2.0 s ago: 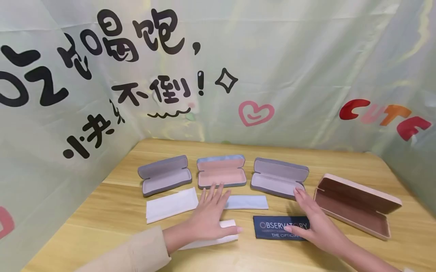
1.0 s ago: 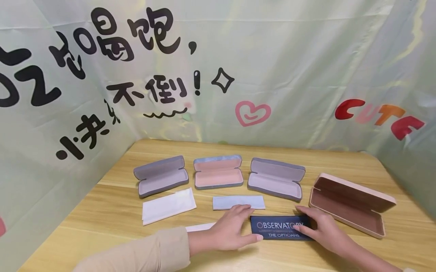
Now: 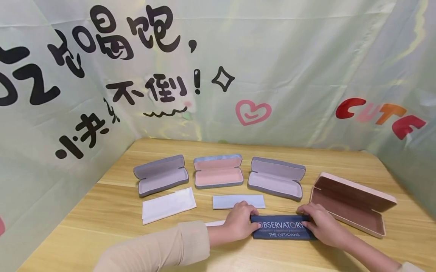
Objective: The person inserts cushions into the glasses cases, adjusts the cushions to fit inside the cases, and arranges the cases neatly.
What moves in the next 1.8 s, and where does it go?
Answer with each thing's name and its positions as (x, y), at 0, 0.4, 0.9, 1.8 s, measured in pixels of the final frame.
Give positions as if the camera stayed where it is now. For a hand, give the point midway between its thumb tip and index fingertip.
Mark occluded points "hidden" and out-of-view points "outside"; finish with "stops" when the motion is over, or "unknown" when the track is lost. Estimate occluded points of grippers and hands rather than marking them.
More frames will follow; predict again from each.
navy cloth with white lettering: (282, 227) (284, 230) (284, 231) (288, 212)
left hand: (263, 223) (263, 225) (263, 224) (270, 201)
right hand: (304, 220) (306, 223) (309, 226) (319, 219)

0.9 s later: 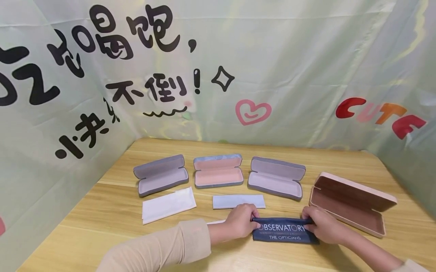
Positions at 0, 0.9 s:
navy cloth with white lettering: (284, 230) (288, 212)
left hand: (263, 224) (270, 201)
right hand: (309, 226) (319, 218)

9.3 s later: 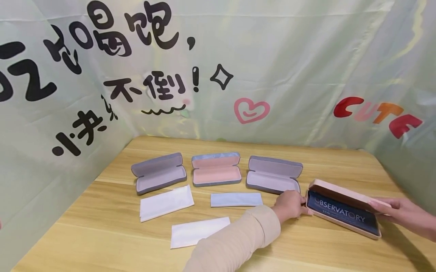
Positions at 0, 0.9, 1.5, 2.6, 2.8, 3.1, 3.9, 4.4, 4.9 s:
left hand: (317, 208) (312, 215) (312, 215) (317, 210) (317, 211) (317, 209) (314, 217) (313, 214) (307, 214)
right hand: (375, 204) (372, 208) (369, 208) (368, 212) (367, 214) (365, 215) (365, 220) (363, 216) (355, 215)

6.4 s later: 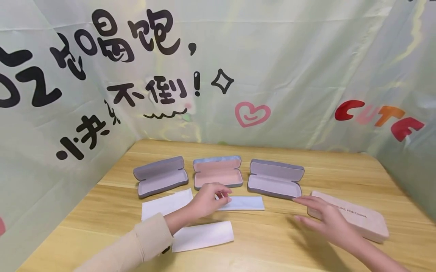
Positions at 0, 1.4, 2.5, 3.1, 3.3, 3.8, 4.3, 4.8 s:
light blue cloth: (239, 203) (238, 203) (237, 204) (237, 207) (237, 207) (239, 206) (245, 200) (255, 188)
left hand: (235, 198) (217, 200) (219, 202) (220, 204) (221, 204) (222, 204) (226, 198) (234, 187)
right hand: (299, 209) (266, 203) (260, 205) (260, 208) (260, 209) (263, 210) (269, 205) (279, 191)

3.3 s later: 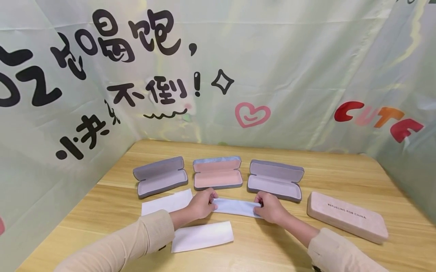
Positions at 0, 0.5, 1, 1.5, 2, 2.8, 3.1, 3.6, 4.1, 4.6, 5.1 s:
light blue cloth: (237, 208) (239, 206) (245, 201) (254, 188) (265, 185) (275, 184) stops
left hand: (221, 204) (222, 204) (226, 199) (234, 188) (245, 182) (257, 180) (258, 181) (255, 181) (253, 182) (255, 180) (256, 179)
right hand: (260, 209) (263, 210) (269, 205) (279, 192) (289, 190) (299, 187) (299, 187) (299, 189) (299, 190) (302, 186) (312, 177)

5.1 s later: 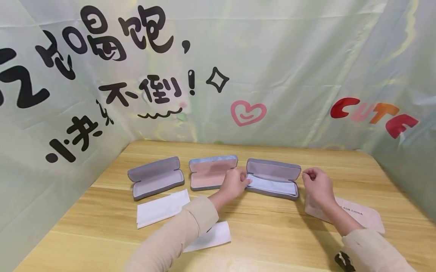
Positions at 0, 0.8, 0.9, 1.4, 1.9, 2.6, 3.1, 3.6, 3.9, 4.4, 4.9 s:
light blue cloth: (271, 185) (271, 186) (271, 186) (269, 189) (268, 192) (267, 194) (266, 198) stops
grey glasses case with lavender lining: (272, 178) (272, 179) (272, 179) (271, 183) (270, 185) (268, 187) (267, 190) (266, 193) stops
left hand: (253, 178) (258, 187) (257, 187) (254, 189) (252, 192) (250, 195) (247, 198) (246, 200) (246, 202) (243, 201) (246, 203)

